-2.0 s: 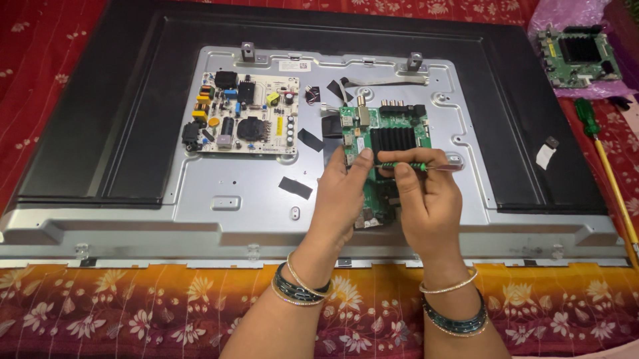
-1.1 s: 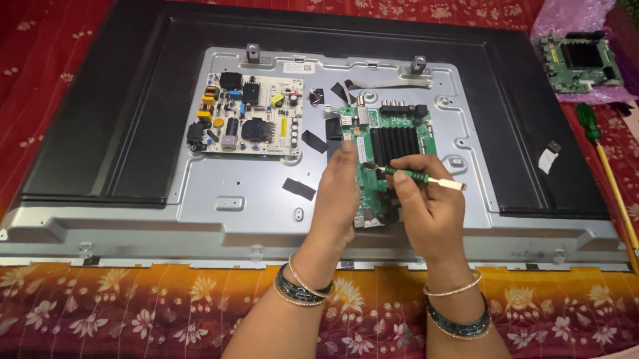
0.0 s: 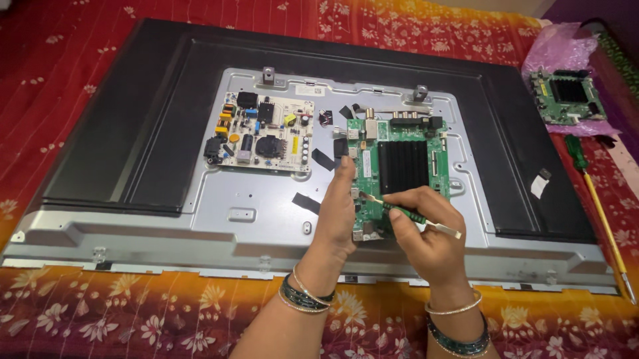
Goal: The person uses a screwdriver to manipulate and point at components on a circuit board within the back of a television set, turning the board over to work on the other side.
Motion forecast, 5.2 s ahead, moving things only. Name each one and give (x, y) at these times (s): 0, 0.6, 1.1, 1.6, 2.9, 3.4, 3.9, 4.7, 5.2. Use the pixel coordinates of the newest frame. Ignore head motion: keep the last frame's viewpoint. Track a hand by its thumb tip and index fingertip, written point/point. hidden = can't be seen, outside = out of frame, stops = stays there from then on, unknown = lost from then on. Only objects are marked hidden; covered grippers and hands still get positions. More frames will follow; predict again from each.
green circuit board with black heatsink: (398, 175) (398, 172) (403, 173) (404, 172) (408, 172) (408, 174) (407, 174) (416, 180) (416, 182)
left hand: (342, 157)/(371, 156) (338, 158)/(370, 158) (342, 157)/(375, 159) (342, 160)/(372, 155) (345, 160)/(371, 161) (346, 161)/(372, 163) (346, 161)/(372, 162) (358, 164)/(381, 166) (359, 165)/(384, 168)
right hand: (397, 212)/(391, 201) (384, 214)/(381, 200) (401, 213)/(395, 202) (398, 212)/(393, 200) (392, 202)/(397, 183) (386, 204)/(392, 185) (392, 206)/(391, 191) (402, 203)/(403, 180) (394, 202)/(398, 179)

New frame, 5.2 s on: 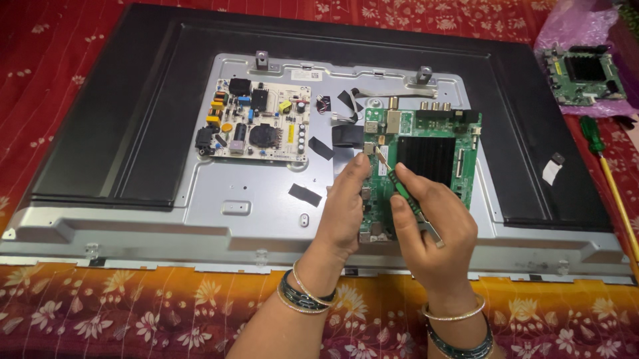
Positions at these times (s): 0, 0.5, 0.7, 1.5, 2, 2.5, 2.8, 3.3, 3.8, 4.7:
green circuit board with black heatsink: (419, 173) (418, 173) (419, 171) (409, 176) (410, 174) (407, 177) (407, 178) (406, 177) (411, 179) (409, 183)
green-handled flat metal pry tool: (407, 196) (407, 195) (408, 194) (403, 202) (399, 211) (393, 213) (387, 216) (389, 215) (404, 208) (400, 209)
left hand: (359, 156)/(386, 158) (358, 155)/(387, 158) (358, 156)/(387, 158) (356, 155)/(379, 159) (348, 155)/(374, 158) (346, 155)/(376, 156) (347, 155)/(376, 157) (343, 159)/(371, 157) (351, 158)/(378, 160) (350, 157)/(381, 164)
right hand: (396, 195)/(400, 170) (395, 194)/(400, 171) (396, 194)/(400, 170) (395, 199)/(392, 178) (389, 208)/(385, 187) (381, 213)/(381, 190) (376, 218)/(378, 190) (381, 219)/(379, 193) (396, 205)/(393, 185) (390, 205)/(387, 184)

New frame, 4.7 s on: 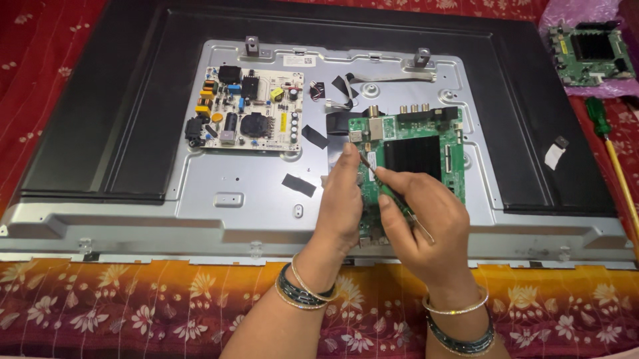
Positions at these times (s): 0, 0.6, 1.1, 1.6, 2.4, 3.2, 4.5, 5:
green-handled flat metal pry tool: (395, 198) (399, 201) (408, 203) (433, 194) hidden hidden (447, 200) (432, 212)
left hand: (345, 146)/(377, 152) (348, 146)/(373, 149) (356, 147)/(380, 157) (367, 147)/(381, 145) (368, 145)/(379, 161) (367, 146)/(379, 149) (354, 143)/(373, 143) (348, 141)/(375, 138)
right hand: (386, 195)/(382, 173) (389, 198)/(385, 179) (398, 196)/(393, 177) (432, 196)/(427, 169) (636, 333)/outside (606, 319)/(603, 300) (448, 198)/(441, 176) (426, 208)/(420, 187)

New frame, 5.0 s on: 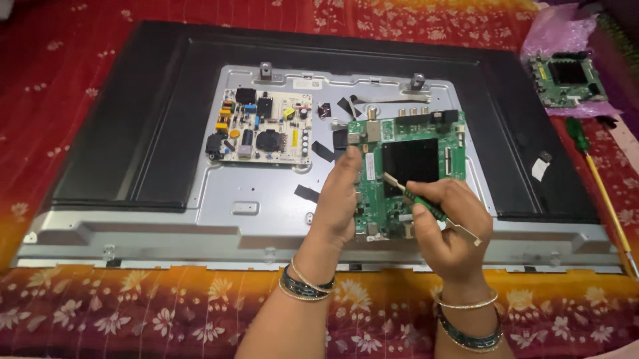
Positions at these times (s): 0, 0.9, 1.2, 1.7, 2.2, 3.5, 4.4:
green-handled flat metal pry tool: (427, 206) (416, 208) (421, 207) (418, 210) (420, 214) stops
right hand: (422, 203)/(416, 186) (404, 200)/(401, 186) (409, 199)/(403, 182) (401, 202)/(396, 182) stops

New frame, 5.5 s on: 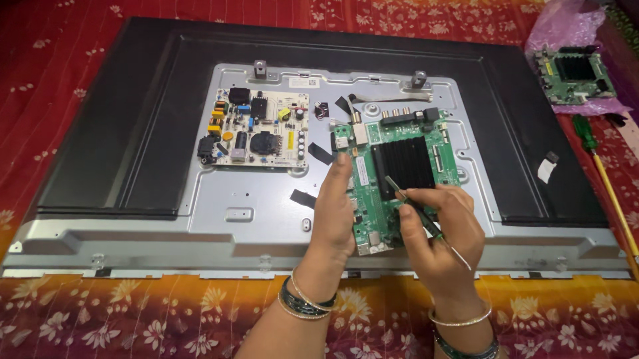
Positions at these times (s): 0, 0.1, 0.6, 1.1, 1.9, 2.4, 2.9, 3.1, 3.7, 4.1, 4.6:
green circuit board with black heatsink: (398, 177) (398, 177) (397, 174) (384, 169) (380, 149) (371, 145) (388, 150) (393, 151) (393, 153) (401, 154) (386, 144)
green-handled flat metal pry tool: (426, 221) (426, 223) (480, 211) (454, 189) (479, 180) (471, 194) (483, 200) (483, 193) (488, 186) (483, 184) (496, 194)
left hand: (339, 156)/(364, 150) (339, 156)/(365, 151) (336, 156)/(361, 148) (311, 164)/(350, 150) (385, 196)/(387, 182) (374, 203)/(377, 196) (384, 217)/(378, 174) (388, 216)/(382, 173) (388, 220)/(385, 181) (392, 220)/(388, 173) (390, 209)/(377, 169)
right hand: (406, 206)/(409, 194) (405, 204)/(409, 197) (452, 193)/(452, 172) (442, 170)/(432, 152) (489, 170)/(475, 140) (463, 188)/(460, 172) (480, 191)/(477, 178) (480, 192)/(481, 177) (489, 192)/(493, 167) (480, 188)/(485, 162) (484, 193)/(485, 166)

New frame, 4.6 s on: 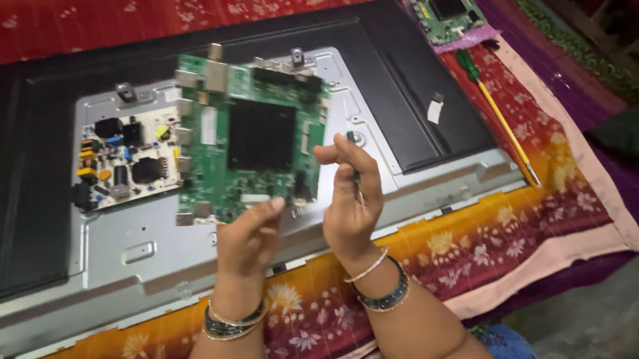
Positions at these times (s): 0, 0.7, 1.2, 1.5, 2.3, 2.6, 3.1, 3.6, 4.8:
green circuit board with black heatsink: (253, 142) (225, 142) (226, 144) (230, 147) (260, 146) (263, 145) (266, 146) (258, 143) (216, 143)
green-handled flat metal pry tool: (354, 165) (332, 161) (330, 175) (332, 171) (338, 161) (342, 157) (346, 161) hidden (316, 188)
left hand: (276, 205)/(255, 168) (255, 198)/(254, 181) (255, 201)/(247, 179) (261, 199)/(250, 168) (281, 205)/(261, 172) (287, 199)/(270, 167) (284, 194)/(270, 165) (289, 217)/(274, 164) (261, 196)/(258, 164)
right hand: (343, 167)/(338, 140) (320, 155)/(311, 133) (315, 158)/(305, 137) (313, 162)/(297, 143) (327, 150)/(311, 136) (332, 145)/(314, 132) (332, 142)/(314, 133) (331, 141)/(302, 131) (302, 181)/(295, 174)

